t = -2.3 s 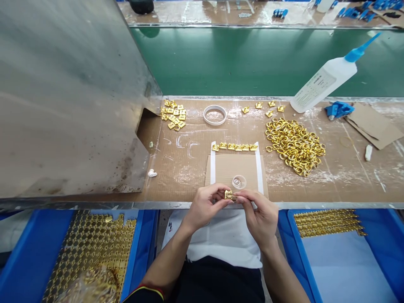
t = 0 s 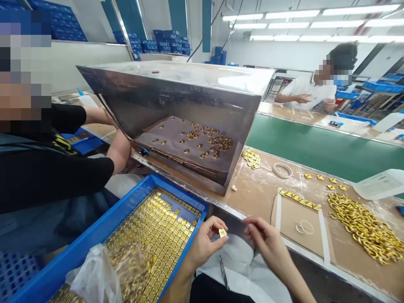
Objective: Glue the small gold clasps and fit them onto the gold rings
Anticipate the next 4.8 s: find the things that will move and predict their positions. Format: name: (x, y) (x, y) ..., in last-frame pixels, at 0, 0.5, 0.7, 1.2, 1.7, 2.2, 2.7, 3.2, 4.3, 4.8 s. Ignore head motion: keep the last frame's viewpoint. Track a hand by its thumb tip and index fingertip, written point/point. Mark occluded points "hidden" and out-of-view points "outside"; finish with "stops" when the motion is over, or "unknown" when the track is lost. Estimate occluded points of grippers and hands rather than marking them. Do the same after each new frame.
small square gold clasp: (222, 233) (197, 229) (189, 229) (195, 221) (258, 220) (286, 220) (282, 221) (284, 221) (279, 220) (275, 220)
small gold ring fitting: hidden hidden hidden (185, 194) (275, 229) (294, 223) (291, 225) (289, 221) (281, 220) (276, 219)
left hand: (230, 238)/(223, 232) (201, 233)/(201, 222) (191, 232)/(193, 222) (192, 221)/(195, 214) (259, 222)/(257, 217) (290, 225)/(283, 216) (285, 224)/(279, 217) (288, 225)/(281, 217) (284, 225)/(278, 222) (276, 219)/(273, 220)

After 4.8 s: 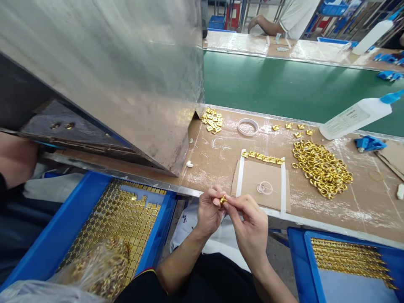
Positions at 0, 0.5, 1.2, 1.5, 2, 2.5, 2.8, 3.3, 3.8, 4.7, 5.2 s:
small square gold clasp: (222, 201) (215, 205) (213, 201) (214, 199) (213, 206) (212, 200) (211, 201) (214, 230) (217, 221) (220, 202) (217, 200)
small gold ring fitting: (224, 199) (218, 205) (217, 199) (218, 197) (217, 203) (217, 198) (216, 199) (221, 226) (221, 217) (224, 200) (220, 199)
left hand: (221, 201)/(222, 200) (211, 207)/(218, 205) (214, 197)/(216, 207) (216, 193)/(217, 202) (213, 196)/(214, 209) (215, 194)/(212, 202) (213, 194)/(211, 206) (217, 229)/(210, 230) (223, 220)/(214, 224) (222, 196)/(218, 208) (219, 193)/(216, 205)
right hand: (227, 202)/(222, 200) (225, 206)/(214, 200) (223, 204)/(218, 203) (224, 201)/(218, 202) (222, 207)/(217, 209) (223, 201)/(217, 207) (222, 204)/(216, 209) (225, 220)/(219, 227) (225, 214)/(220, 221) (228, 203)/(225, 211) (224, 202)/(222, 210)

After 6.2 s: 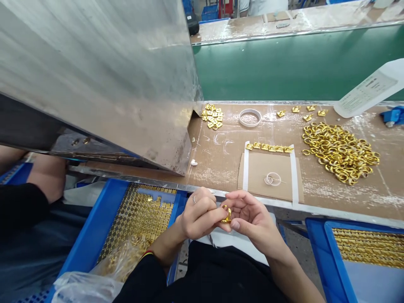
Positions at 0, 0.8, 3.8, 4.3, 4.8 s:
small square gold clasp: (226, 215) (228, 210) (240, 145) stops
small gold ring fitting: (229, 212) (230, 209) (240, 145) stops
small square gold clasp: hidden hidden (166, 222) (254, 217) (264, 203)
left hand: (232, 222)/(226, 215) (235, 234)/(225, 206) (165, 219)/(169, 221) (262, 230)/(258, 214) (272, 209)/(269, 202)

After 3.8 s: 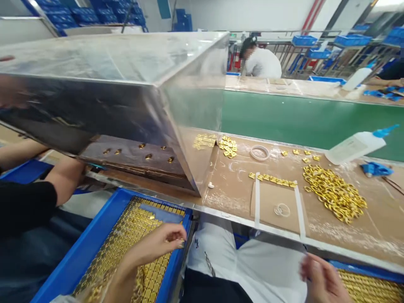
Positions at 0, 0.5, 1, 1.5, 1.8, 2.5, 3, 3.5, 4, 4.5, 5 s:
thin wooden glue stick: (285, 212) (285, 212) (285, 212) (284, 211) (282, 211) (289, 211) (289, 211) (288, 222) stops
small square gold clasp: (182, 243) (273, 245) (279, 232) (278, 224) (277, 223) (276, 223) (276, 219) stops
left hand: (181, 239)/(184, 243) (283, 258)/(276, 243) (287, 239)/(283, 232) (285, 229)/(281, 224) (283, 228)/(279, 223) (281, 226)/(280, 222) (278, 223)/(281, 218) stops

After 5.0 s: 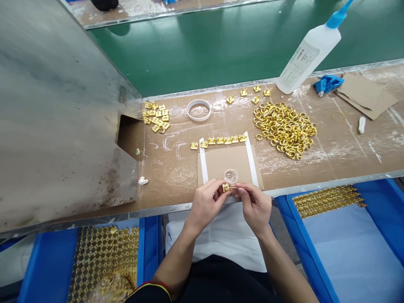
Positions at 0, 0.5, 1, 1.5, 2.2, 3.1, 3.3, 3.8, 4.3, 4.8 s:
thin wooden glue stick: (234, 188) (234, 188) (234, 188) (233, 188) (233, 190) (233, 190) (234, 190) (233, 172) (234, 173) (239, 177)
right hand: (240, 188)/(233, 187) (240, 188)/(231, 187) (240, 188)/(231, 187) (239, 189)/(231, 189) (239, 190)/(231, 189) (239, 190)/(231, 188) (243, 189)/(234, 188) (239, 173)/(229, 173) (241, 171)/(234, 174) (250, 175)/(243, 175)

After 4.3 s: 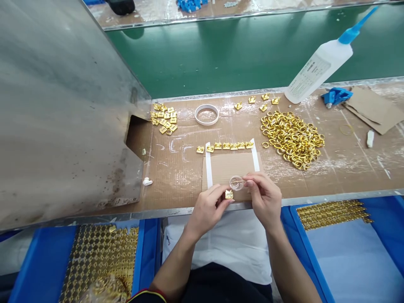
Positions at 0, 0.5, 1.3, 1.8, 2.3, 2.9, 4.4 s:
thin wooden glue stick: (241, 180) (245, 185) (238, 196) (238, 196) (237, 197) (238, 197) (238, 184)
right hand: (248, 179)/(240, 181) (257, 184)/(249, 182) (245, 196)/(236, 195) (244, 196)/(235, 195) (244, 196)/(235, 196) (246, 196)/(236, 196) (247, 185)/(236, 184)

